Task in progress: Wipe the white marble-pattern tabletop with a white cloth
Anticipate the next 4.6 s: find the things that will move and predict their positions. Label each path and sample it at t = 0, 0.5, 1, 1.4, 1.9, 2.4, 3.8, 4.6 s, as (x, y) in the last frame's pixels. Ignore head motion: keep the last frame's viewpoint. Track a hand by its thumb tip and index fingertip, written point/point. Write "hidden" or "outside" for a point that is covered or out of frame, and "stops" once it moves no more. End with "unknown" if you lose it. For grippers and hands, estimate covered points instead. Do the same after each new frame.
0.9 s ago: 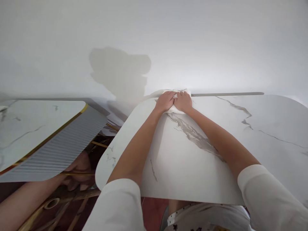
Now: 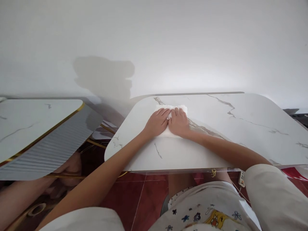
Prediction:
white cloth: (170, 120) (167, 141) (179, 136) (178, 122) (176, 108) (176, 100) (185, 108) (183, 138)
left hand: (167, 118)/(172, 111) (163, 139)/(169, 126) (178, 135)/(181, 124) (176, 119)/(181, 112) (174, 107)/(178, 102) (174, 98)/(178, 94) (183, 107)/(186, 102) (181, 138)/(185, 126)
right hand: (171, 117)/(172, 110) (167, 137)/(168, 125) (182, 133)/(179, 123) (180, 119)/(179, 111) (178, 105)/(177, 101) (178, 97)/(176, 95) (187, 106)/(185, 101) (186, 137)/(184, 125)

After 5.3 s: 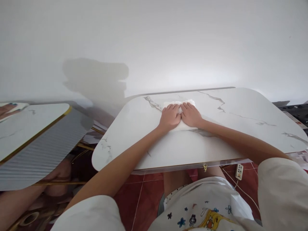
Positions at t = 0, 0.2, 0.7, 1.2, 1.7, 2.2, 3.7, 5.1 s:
white cloth: (180, 114) (178, 107) (176, 97) (182, 96) (185, 97) (186, 105) (192, 114) (195, 94)
left hand: (178, 114)/(182, 106) (176, 106)/(180, 100) (174, 96)/(177, 92) (179, 93)/(181, 91) (182, 95)/(185, 92) (184, 104)/(187, 99) (191, 112)/(194, 107) (193, 93)/(196, 90)
right hand: (182, 112)/(180, 106) (180, 104)/(178, 100) (178, 95)/(176, 93) (182, 92)/(180, 91) (186, 94)/(185, 92) (188, 102)/(186, 98) (194, 111)/(192, 104) (197, 92)/(194, 90)

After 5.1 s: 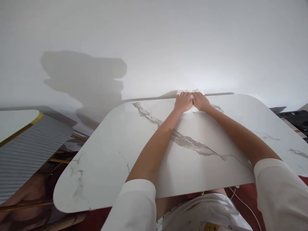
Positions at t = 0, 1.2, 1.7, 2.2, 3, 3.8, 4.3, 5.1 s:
white cloth: (192, 101) (197, 154) (213, 157) (203, 127) (195, 102) (202, 100) (205, 112) (211, 157)
left hand: (190, 99)/(192, 96) (194, 154)/(196, 139) (214, 159)/(214, 141) (202, 126)/(204, 119) (194, 100)/(197, 97) (202, 98)/(203, 95) (204, 110)/(205, 105) (211, 159)/(211, 140)
right hand: (194, 98)/(190, 96) (199, 151)/(195, 136) (217, 154)/(211, 138) (206, 124)/(201, 116) (197, 99)/(193, 96) (204, 97)/(200, 94) (206, 109)/(201, 103) (214, 155)/(209, 139)

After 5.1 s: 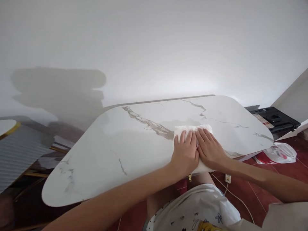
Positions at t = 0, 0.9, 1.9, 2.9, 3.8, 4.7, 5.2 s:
white cloth: (195, 146) (196, 117) (188, 102) (197, 110) (205, 142) (204, 116) (197, 105)
left hand: (194, 147)/(195, 133) (195, 116)/(196, 110) (188, 98)/(189, 97) (196, 108)/(197, 105) (203, 144)/(203, 130) (203, 114)/(203, 110) (197, 102)/(198, 100)
right hand: (198, 144)/(194, 132) (197, 114)/(193, 109) (189, 98)/(186, 97) (198, 107)/(195, 103) (206, 140)/(202, 129) (204, 112)/(199, 108) (199, 102)/(194, 99)

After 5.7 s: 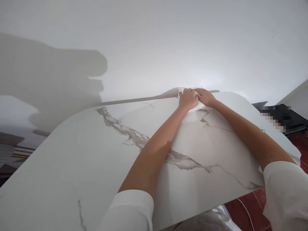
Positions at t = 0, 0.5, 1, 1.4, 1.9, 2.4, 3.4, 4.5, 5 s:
white cloth: (194, 99) (200, 98) (205, 105) (216, 120) (228, 153) (233, 147) (206, 99) (215, 105) (230, 123)
left hand: (195, 95)/(196, 93) (201, 94)/(201, 93) (208, 103)/(207, 99) (220, 119)/(217, 112) (230, 152)/(227, 135) (237, 148)/(234, 131) (208, 97)/(209, 94) (218, 103)/(218, 99) (235, 122)/(231, 115)
right hand: (196, 94)/(192, 91) (202, 94)/(198, 90) (207, 101)/(202, 97) (218, 116)/(211, 108) (230, 148)/(222, 132) (235, 142)/(226, 128) (208, 96)/(204, 93) (216, 100)/(212, 96) (231, 119)/(224, 110)

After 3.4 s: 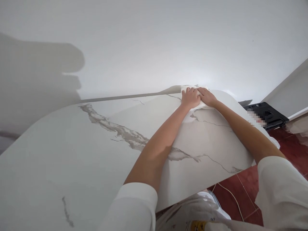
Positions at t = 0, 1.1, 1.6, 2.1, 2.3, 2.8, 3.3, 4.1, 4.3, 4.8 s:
white cloth: (196, 98) (204, 102) (218, 119) (230, 141) (231, 142) (227, 127) (213, 105) (206, 96) (207, 95) (214, 100)
left hand: (198, 95)/(198, 93) (207, 100)/(206, 97) (221, 118)/(218, 111) (232, 141)/(228, 127) (235, 143)/(230, 129) (231, 128)/(228, 117) (215, 103)/(215, 100) (209, 93)/(209, 91) (210, 92)/(209, 90) (219, 98)/(217, 94)
right hand: (198, 94)/(194, 91) (205, 98)/(202, 94) (219, 115)/(212, 107) (231, 138)/(222, 124) (234, 139)/(224, 126) (227, 123)/(220, 113) (214, 102)/(209, 97) (207, 92)/(203, 90) (208, 91)/(204, 88) (216, 97)/(212, 92)

